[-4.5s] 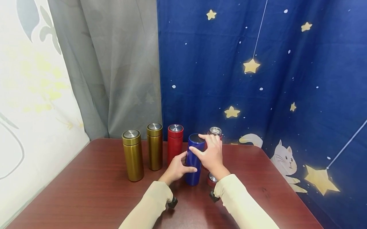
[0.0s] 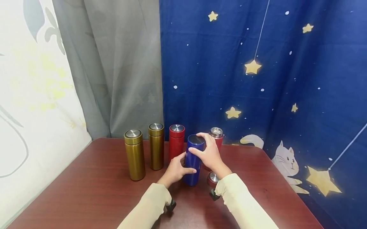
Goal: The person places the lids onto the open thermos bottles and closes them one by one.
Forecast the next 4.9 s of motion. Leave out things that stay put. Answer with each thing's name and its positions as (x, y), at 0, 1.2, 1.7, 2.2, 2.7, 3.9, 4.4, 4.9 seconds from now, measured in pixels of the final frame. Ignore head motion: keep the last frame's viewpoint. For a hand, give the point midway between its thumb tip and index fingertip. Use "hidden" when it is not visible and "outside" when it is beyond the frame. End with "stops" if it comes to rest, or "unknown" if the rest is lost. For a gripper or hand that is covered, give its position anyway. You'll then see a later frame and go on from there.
right hand: (190, 142) (190, 143) (188, 142) (188, 140) (186, 140) (187, 137) (193, 141) (197, 149)

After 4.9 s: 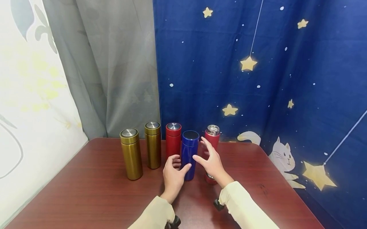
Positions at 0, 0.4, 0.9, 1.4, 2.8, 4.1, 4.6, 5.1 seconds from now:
red thermos lid with steel top: (210, 179) (210, 179) (210, 179) (212, 175) (222, 176) (226, 170) (228, 164) (230, 158)
left hand: (182, 160) (187, 162) (197, 162) (203, 159) (207, 155) (206, 150) (208, 153) (208, 156)
right hand: (195, 147) (199, 154) (203, 162) (204, 170) (217, 177) (220, 171) (223, 164) (226, 156)

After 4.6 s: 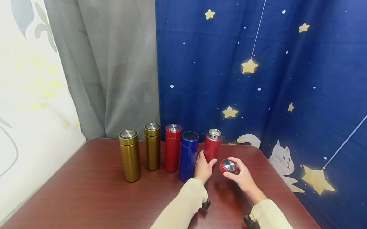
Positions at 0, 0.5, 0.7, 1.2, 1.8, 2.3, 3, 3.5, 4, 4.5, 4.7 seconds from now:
red thermos bottle: (212, 150) (213, 153) (213, 154) (214, 157) (213, 161) (214, 163) (214, 166) stops
red thermos lid with steel top: (228, 167) (231, 161) (231, 158) (235, 149) (230, 142) (224, 142) (219, 143) (218, 145) stops
left hand: (207, 155) (208, 158) (208, 159) (209, 162) (208, 164) (210, 167) (210, 170) (210, 170) (210, 170) (212, 165) (212, 165)
right hand: (223, 166) (226, 159) (227, 156) (230, 146) (226, 140) (220, 139) (215, 140) (214, 143) stops

